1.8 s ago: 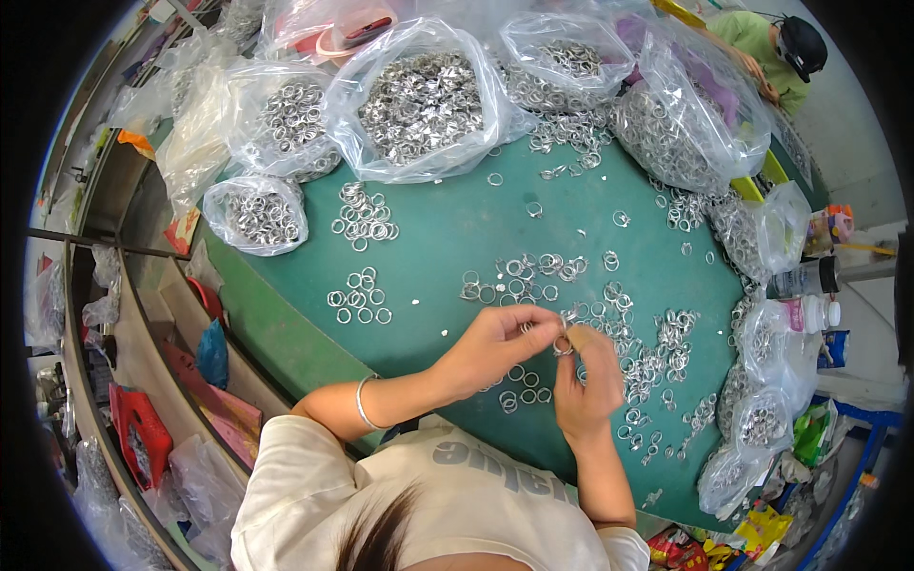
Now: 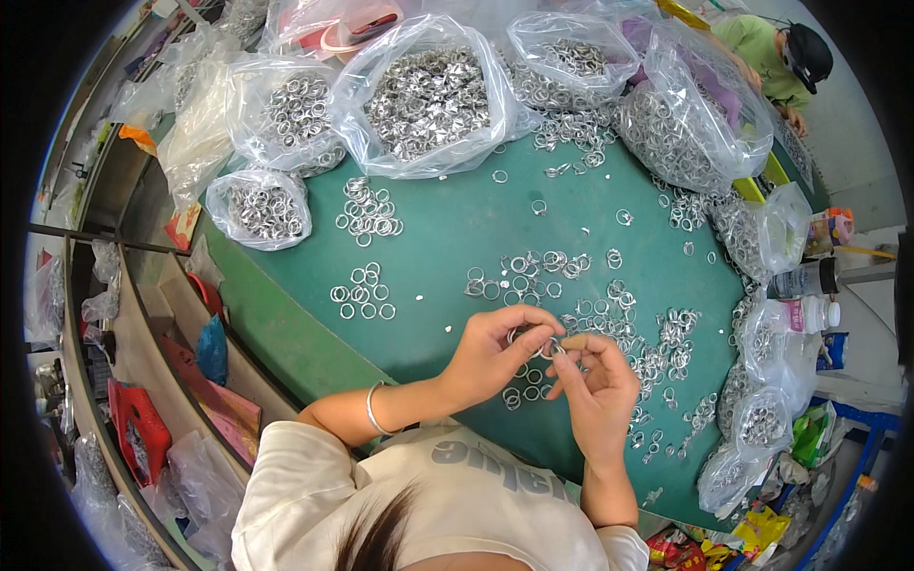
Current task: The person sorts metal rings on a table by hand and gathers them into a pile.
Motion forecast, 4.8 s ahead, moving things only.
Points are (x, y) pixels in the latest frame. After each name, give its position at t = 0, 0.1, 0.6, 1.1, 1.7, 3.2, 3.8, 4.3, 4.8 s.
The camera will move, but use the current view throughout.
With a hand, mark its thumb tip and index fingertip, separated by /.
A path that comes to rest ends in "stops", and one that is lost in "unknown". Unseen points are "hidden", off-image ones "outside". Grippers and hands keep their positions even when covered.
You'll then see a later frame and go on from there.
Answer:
small bunch of silver rings: (550, 345) (550, 347) (559, 353) (556, 357) (551, 356) (554, 370) (552, 379) (545, 390) (545, 414)
left hand: (545, 330)/(555, 328) (543, 328)/(555, 330) (549, 365)/(553, 345) (544, 370)/(551, 350) (529, 359)/(542, 355) (539, 377)/(544, 367) (543, 392)/(547, 373) (544, 400)/(545, 380) (540, 428)/(546, 409)
right hand: (563, 353)/(560, 337) (562, 351)/(560, 336) (565, 351)/(567, 337) (563, 356)/(563, 341) (559, 350)/(553, 343) (556, 377)/(571, 359) (562, 382)/(578, 352) (562, 389)/(562, 367) (558, 409)/(562, 392)

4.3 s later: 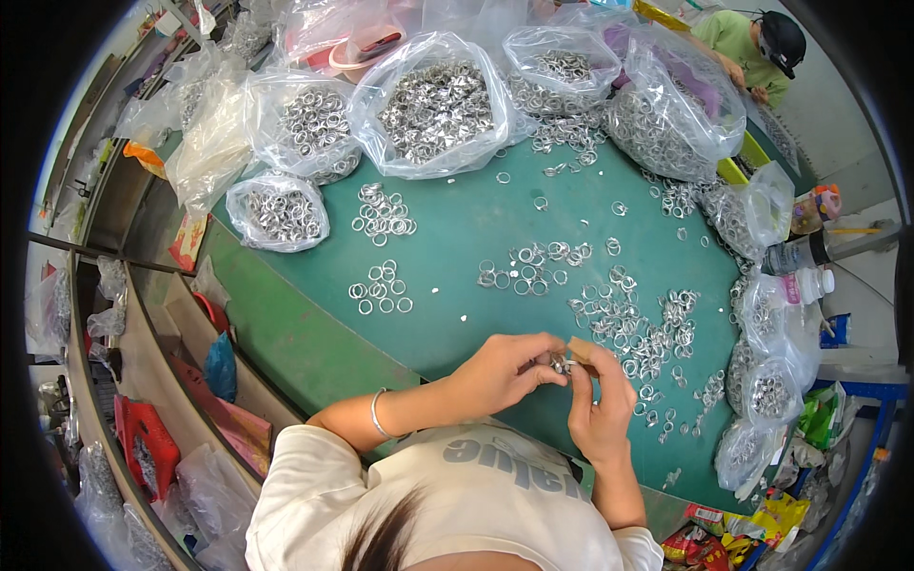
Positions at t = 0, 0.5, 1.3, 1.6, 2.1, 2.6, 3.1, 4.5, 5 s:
small bunch of silver rings: (560, 364) (562, 386) (560, 410) (565, 411) (561, 436) (568, 431) (588, 402) (568, 397) (565, 392)
left hand: (560, 376)/(559, 356) (558, 401)/(562, 382) (556, 404)/(558, 408) (552, 416)/(557, 409) (548, 431)/(556, 432) (561, 420)/(562, 429) (562, 404)/(573, 388) (529, 366)/(545, 356) (555, 406)/(568, 382)
right hand: (576, 361)/(575, 339) (574, 379)/(577, 361) (576, 409)/(578, 403) (565, 418)/(575, 408) (555, 445)/(572, 450) (568, 429)/(569, 437) (590, 404)/(579, 418) (570, 396)/(567, 389) (572, 394)/(577, 380)

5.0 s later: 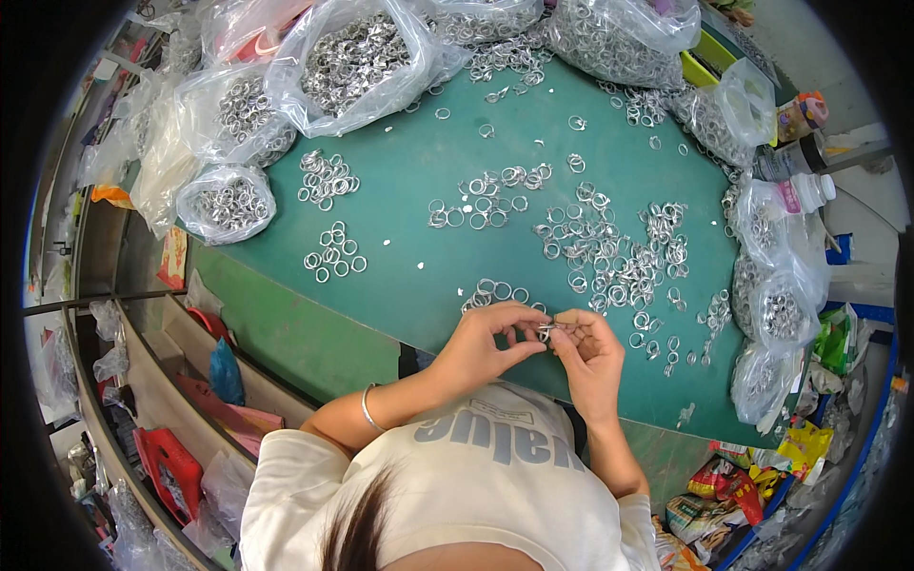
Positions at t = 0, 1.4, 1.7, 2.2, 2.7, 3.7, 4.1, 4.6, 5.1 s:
small bunch of silver rings: (546, 331) (556, 345) (576, 325) (550, 316) hidden hidden hidden hidden hidden
group of plain silver rings: (501, 294) (501, 294) (501, 294) (501, 294) (501, 294) (501, 294) (501, 294) (498, 313) (480, 316)
left hand: (537, 348)/(547, 319) (532, 338)/(524, 328) (492, 301)/(484, 292) (525, 309)/(532, 305) (526, 306)/(536, 290) (519, 271)/(522, 249) (494, 320)/(509, 281) (455, 350)/(447, 312) (478, 334)/(472, 301)
right hand: (553, 332)/(556, 315) (550, 352)/(555, 336) (578, 322)/(576, 315) (558, 321)/(550, 306) (772, 252)/(779, 244) (586, 320)/(593, 287) (542, 328)/(545, 294) (502, 382)/(506, 295) (485, 346)/(480, 288)

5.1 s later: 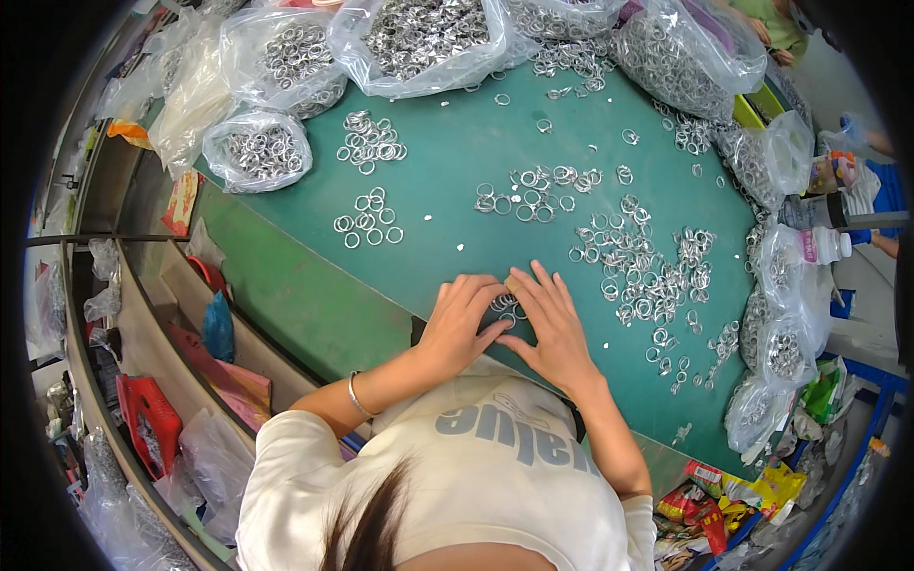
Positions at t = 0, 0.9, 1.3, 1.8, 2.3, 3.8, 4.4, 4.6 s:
group of plain silver rings: (511, 308) (526, 320) (517, 326) (462, 369) (336, 257) (354, 125) stops
small cluster of silver rings: (498, 301) (493, 297) (496, 296) (496, 296) (496, 296) (496, 296) (508, 279) (512, 273)
handful of silver rings: (368, 218) (368, 218) (368, 218) (368, 218) (368, 218) (368, 218) (388, 224) (383, 239)
left hand: (502, 326)/(503, 291) (492, 317)/(505, 291) (490, 345)/(510, 362) (478, 350)/(475, 373) (314, 230)/(333, 222) (355, 170)/(358, 134) (413, 241)/(403, 203) (409, 242)/(401, 204)
right hand: (507, 338)/(514, 280) (519, 338)/(528, 298) (512, 350)/(508, 325) (531, 352)/(523, 346) (493, 308)/(490, 276) (512, 321)/(523, 275) (530, 294)/(526, 278) (514, 266)/(508, 252)

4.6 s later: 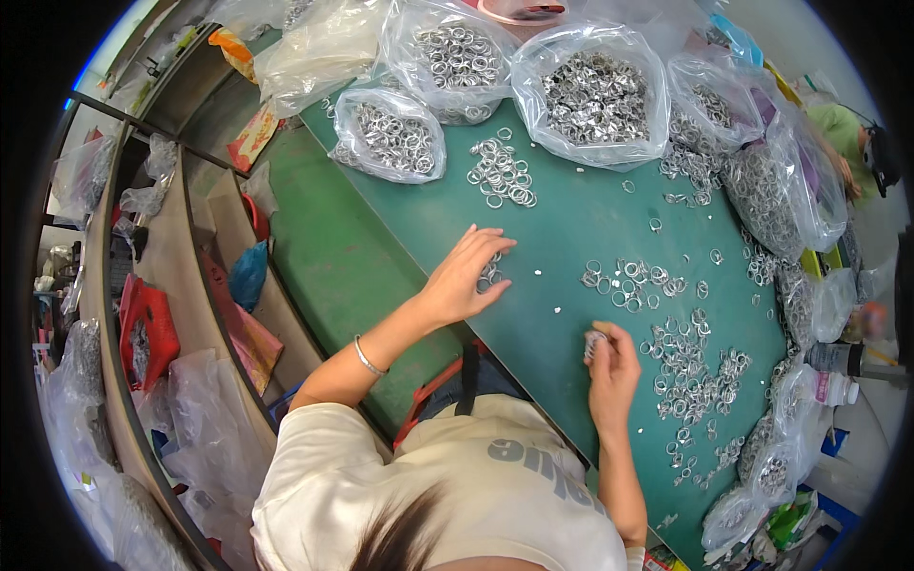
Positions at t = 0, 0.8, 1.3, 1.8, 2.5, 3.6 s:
handful of silver rings: (488, 273) (464, 274) (469, 309) (602, 340) (490, 250) (689, 83)
left hand: (504, 282)/(513, 246) (434, 289)/(415, 259) (451, 285)/(464, 254) (601, 298)/(629, 292) (483, 216)/(498, 215) (676, 65)/(686, 72)
right hand: (592, 338)/(590, 324) (460, 296)/(460, 259) (505, 282)/(476, 271) (597, 324)/(609, 290) (630, 373)/(626, 360) (637, 393)/(637, 382)

